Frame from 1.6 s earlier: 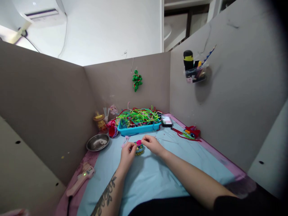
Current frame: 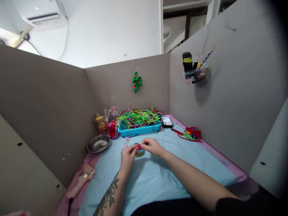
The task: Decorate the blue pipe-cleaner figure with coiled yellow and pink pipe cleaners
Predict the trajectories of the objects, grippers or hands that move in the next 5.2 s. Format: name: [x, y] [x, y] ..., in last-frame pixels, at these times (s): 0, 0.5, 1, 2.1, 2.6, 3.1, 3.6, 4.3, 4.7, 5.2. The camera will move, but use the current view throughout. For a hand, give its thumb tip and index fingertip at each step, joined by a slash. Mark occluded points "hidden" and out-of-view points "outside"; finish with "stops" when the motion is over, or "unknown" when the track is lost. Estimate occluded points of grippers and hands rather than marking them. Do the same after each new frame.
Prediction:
left hand: [138, 148]/[139, 146] [142, 151]/[140, 154] [140, 148]/[138, 152] [140, 148]/[140, 149] [140, 148]/[140, 150] [140, 147]/[139, 148] [140, 146]/[139, 148] [140, 147]/[140, 145] [140, 146]/[140, 149] [137, 145]/[138, 147]

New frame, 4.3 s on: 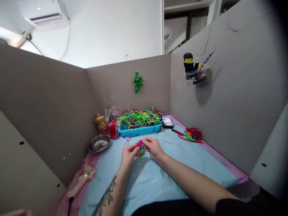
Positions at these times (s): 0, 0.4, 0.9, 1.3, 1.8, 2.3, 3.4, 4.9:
coiled pink pipe cleaner: [140, 143] [139, 144] [138, 144] [138, 144] [138, 145] [138, 145] [132, 141] [107, 152]
pink hot glue gun: [84, 179] [84, 179] [84, 179] [84, 179] [84, 179] [84, 179] [84, 179] [124, 144]
left hand: [141, 147]/[140, 145] [140, 146]/[140, 149] [138, 145]/[139, 147] [138, 146]/[138, 150] [138, 147]/[139, 149] [137, 146]/[137, 148] [131, 143]/[132, 146] [106, 155]/[107, 155]
right hand: [142, 141]/[144, 143] [142, 141]/[143, 144] [141, 142]/[143, 146] [141, 142]/[142, 145] [140, 145]/[139, 146] [140, 145]/[138, 142] [143, 138]/[143, 137] [120, 159]/[118, 150]

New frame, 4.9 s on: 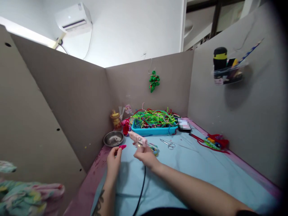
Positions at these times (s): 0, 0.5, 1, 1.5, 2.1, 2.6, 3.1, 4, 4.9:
coiled pink pipe cleaner: [122, 147] [126, 149] [125, 150] [125, 150] [124, 148] [84, 146] [127, 137] [146, 148] [146, 148]
pink hot glue gun: [140, 142] [140, 150] [139, 151] [139, 151] [139, 151] [120, 158] [105, 162] stops
left hand: [122, 149]/[122, 150] [126, 151]/[127, 151] [126, 151]/[127, 151] [126, 150]/[127, 151] [123, 150]/[124, 150] [85, 151]/[85, 153] [126, 138]/[126, 139] [146, 149]/[146, 150] [145, 150]/[144, 147]
right hand: [134, 155]/[132, 147] [136, 158]/[134, 155] [136, 159]/[133, 156] [136, 159]/[133, 154] [136, 158]/[134, 154] [116, 168]/[118, 163] [125, 149]/[125, 152] [148, 148]/[150, 147] [148, 149]/[150, 149]

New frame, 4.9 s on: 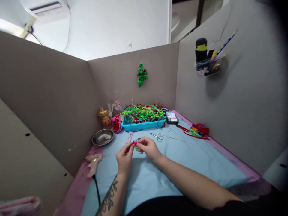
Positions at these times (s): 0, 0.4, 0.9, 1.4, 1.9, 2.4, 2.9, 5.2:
coiled pink pipe cleaner: [135, 143] [136, 144] [136, 144] [137, 144] [138, 145] [138, 145] [138, 145] [116, 118]
left hand: [134, 146]/[133, 143] [135, 146]/[134, 144] [135, 146]/[135, 144] [137, 147]/[136, 145] [137, 147]/[137, 146] [137, 148]/[138, 147] [138, 148]/[138, 146] [131, 135]/[134, 133]
right hand: [137, 144]/[139, 145] [137, 145]/[139, 145] [138, 144]/[140, 144] [138, 143]/[140, 144] [139, 144]/[140, 144] [138, 144]/[140, 145] [138, 144]/[141, 144] [157, 125]/[157, 124]

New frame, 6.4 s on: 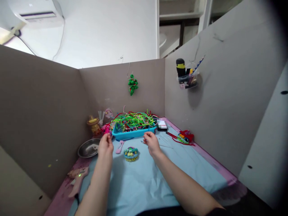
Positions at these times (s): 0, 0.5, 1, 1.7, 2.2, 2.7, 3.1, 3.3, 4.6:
coiled pink pipe cleaner: [108, 130] [129, 145] [131, 148] [131, 145] [132, 145] [131, 146] [130, 148] stops
left hand: [115, 135]/[115, 135] [128, 148]/[127, 148] [128, 152]/[129, 149] [119, 145]/[119, 144] [126, 151]/[126, 148] [126, 151]/[126, 151] [127, 151]/[127, 151] stops
right hand: [145, 135]/[145, 135] [134, 148]/[131, 144] [135, 147]/[133, 149] [134, 145]/[135, 146] [135, 146]/[134, 146] [138, 149]/[132, 147] [138, 150]/[130, 148] [137, 150]/[130, 149] [136, 151]/[130, 151]

